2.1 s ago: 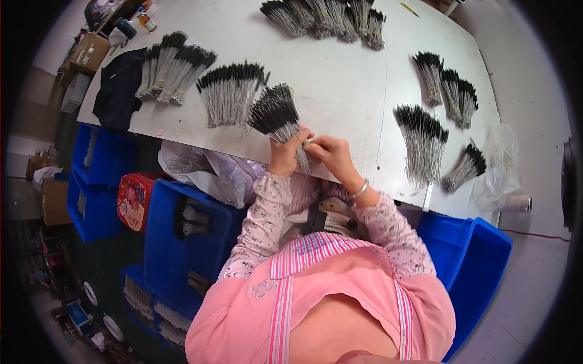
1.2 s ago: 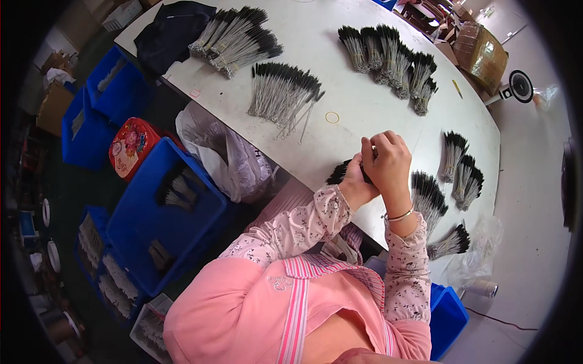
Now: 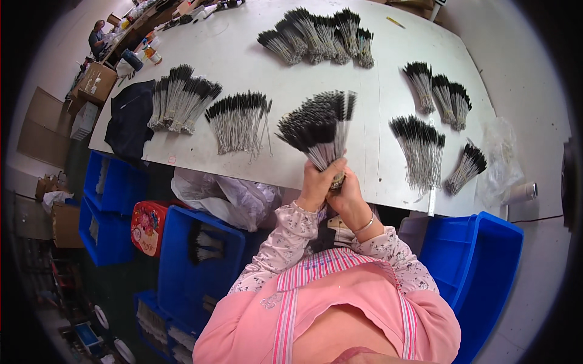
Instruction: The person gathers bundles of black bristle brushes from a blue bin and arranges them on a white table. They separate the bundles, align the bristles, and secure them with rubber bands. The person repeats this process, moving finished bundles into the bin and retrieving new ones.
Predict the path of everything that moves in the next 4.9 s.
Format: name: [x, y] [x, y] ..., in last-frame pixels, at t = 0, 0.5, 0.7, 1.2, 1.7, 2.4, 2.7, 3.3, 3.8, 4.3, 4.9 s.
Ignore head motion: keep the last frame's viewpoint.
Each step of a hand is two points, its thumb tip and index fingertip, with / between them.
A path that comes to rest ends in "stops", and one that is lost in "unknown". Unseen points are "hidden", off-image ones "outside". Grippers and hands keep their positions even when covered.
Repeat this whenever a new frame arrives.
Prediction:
bundle of black bristle brushes: [322, 141] [302, 150] [306, 149] [314, 151] [307, 145] [213, 233] [205, 281] [205, 275] [196, 263] [201, 267] [201, 267]
bundle of black bristle brushes: hidden hidden hidden hidden hidden [219, 313] [219, 313] [219, 313] [219, 313] [216, 313] [224, 290]
bundle of black bristle brushes: hidden hidden hidden hidden hidden [221, 304] [221, 304] [221, 304] [221, 304] [212, 301] [225, 281]
left hand: [343, 157]/[341, 152] [321, 169]/[321, 161] [322, 169]/[322, 160] [313, 165]/[321, 156] [322, 173]/[320, 155] [238, 229]/[218, 227] [210, 267]/[213, 270] [213, 262]/[216, 281] [211, 255]/[201, 270] [217, 296]/[209, 311] [227, 285]/[224, 288]
right hand: [341, 160]/[327, 158] [322, 155]/[319, 145] [324, 152]/[323, 145] [334, 147]/[334, 148] [307, 177]/[325, 140] [244, 238]/[236, 223] [251, 249]/[235, 243] [261, 252]/[253, 245] [260, 252]/[251, 245] [258, 251]/[250, 244] [256, 246]/[249, 242]

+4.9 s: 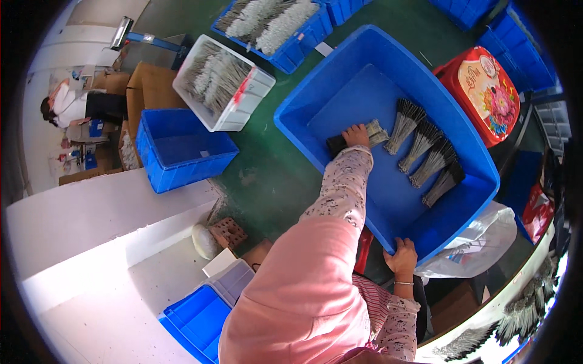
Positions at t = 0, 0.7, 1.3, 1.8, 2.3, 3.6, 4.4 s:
bundle of black bristle brushes: [358, 134] [400, 160] [410, 344] outside outside outside outside
bundle of black bristle brushes: [369, 141] [425, 164] [415, 350] outside outside outside outside
left hand: [361, 135]/[359, 128] [427, 182]/[401, 149] [394, 340]/[423, 339] outside outside [398, 363]/[407, 361] [414, 362]/[428, 357]
right hand: [388, 249]/[398, 238] [390, 241]/[403, 234] [419, 316]/[410, 299] [398, 348]/[395, 329] outside outside outside

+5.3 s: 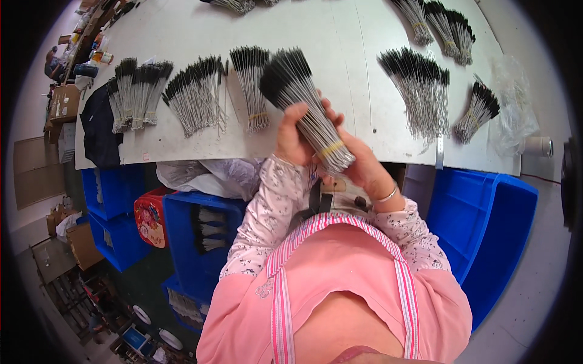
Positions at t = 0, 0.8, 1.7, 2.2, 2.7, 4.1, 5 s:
bundle of black bristle brushes: [308, 107] [299, 106] [318, 113] [295, 113] [278, 106] [240, 119] [204, 137]
yellow rubber band: [332, 148] [327, 155] [330, 164] [319, 161] hidden [272, 172] [266, 124]
left hand: [298, 103]/[320, 92] [318, 107]/[310, 102] [320, 120]/[317, 106] [304, 112]/[315, 103] [301, 110]/[290, 102] [251, 107]/[247, 109] [232, 112]/[212, 116]
right hand: [340, 128]/[316, 149] [315, 167]/[325, 132] [332, 119]/[322, 121] [342, 125]/[338, 118] [335, 152]/[324, 148] [294, 189]/[305, 188] [288, 113]/[294, 117]

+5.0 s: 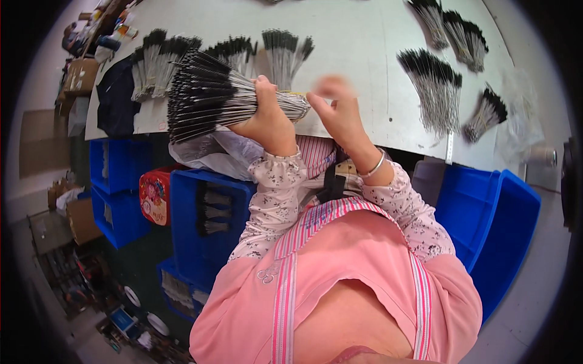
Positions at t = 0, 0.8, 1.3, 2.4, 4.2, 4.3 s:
bundle of black bristle brushes: [232, 98] [250, 98] [292, 105] [346, 98] [368, 92] [369, 91]
yellow rubber band: [293, 93] [335, 41] [350, 25] stops
left hand: [263, 78]/[242, 81] [264, 102]/[268, 95] [311, 113]/[310, 109] [346, 94]/[345, 92] [349, 100]/[348, 84] [350, 99]/[348, 84]
right hand: [313, 89]/[317, 94] [343, 65]/[345, 65] [361, 16]/[360, 18] [369, 92]/[363, 92] [357, 95]/[356, 84] [358, 96]/[357, 85]

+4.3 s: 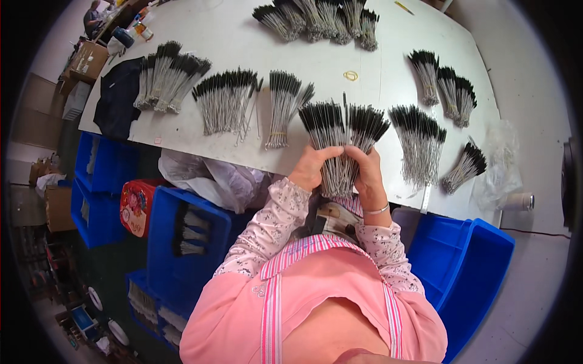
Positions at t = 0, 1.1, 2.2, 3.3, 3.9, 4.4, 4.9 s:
bundle of black bristle brushes: [358, 144] [359, 148] [365, 113] [349, 144] [343, 159] [345, 147] [331, 149]
loose bunch of black bristle brushes: [326, 139] [330, 147] [312, 109] stops
left hand: [340, 150]/[341, 134] [335, 149]/[339, 146] [316, 126]/[291, 96] [351, 185]/[353, 179] [347, 192]/[351, 186] [349, 179]/[350, 168] [340, 181]/[338, 166]
right hand: [347, 147]/[349, 136] [349, 152]/[351, 145] [367, 113]/[366, 113] [343, 148]/[339, 141] [356, 153]/[350, 162] [367, 148]/[359, 145] [383, 122]/[388, 116]

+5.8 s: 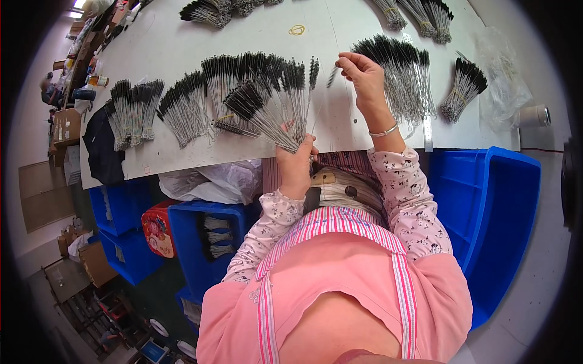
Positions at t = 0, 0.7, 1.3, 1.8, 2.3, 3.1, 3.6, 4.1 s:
bundle of black bristle brushes: [278, 111] [306, 122] [308, 122] [307, 125] [312, 125] [303, 123] stops
left hand: [310, 137]/[298, 124] [327, 140]/[336, 139] [331, 144]/[337, 143] [332, 148]/[332, 147] [329, 146]/[324, 139] [318, 143]/[310, 137] [315, 142]/[313, 138] [316, 144]/[317, 139]
right hand: [340, 58]/[339, 56] [335, 103]/[333, 110] [330, 112]/[333, 121] [335, 113]/[336, 124] [333, 120]/[333, 125] [326, 116]/[325, 118] stops

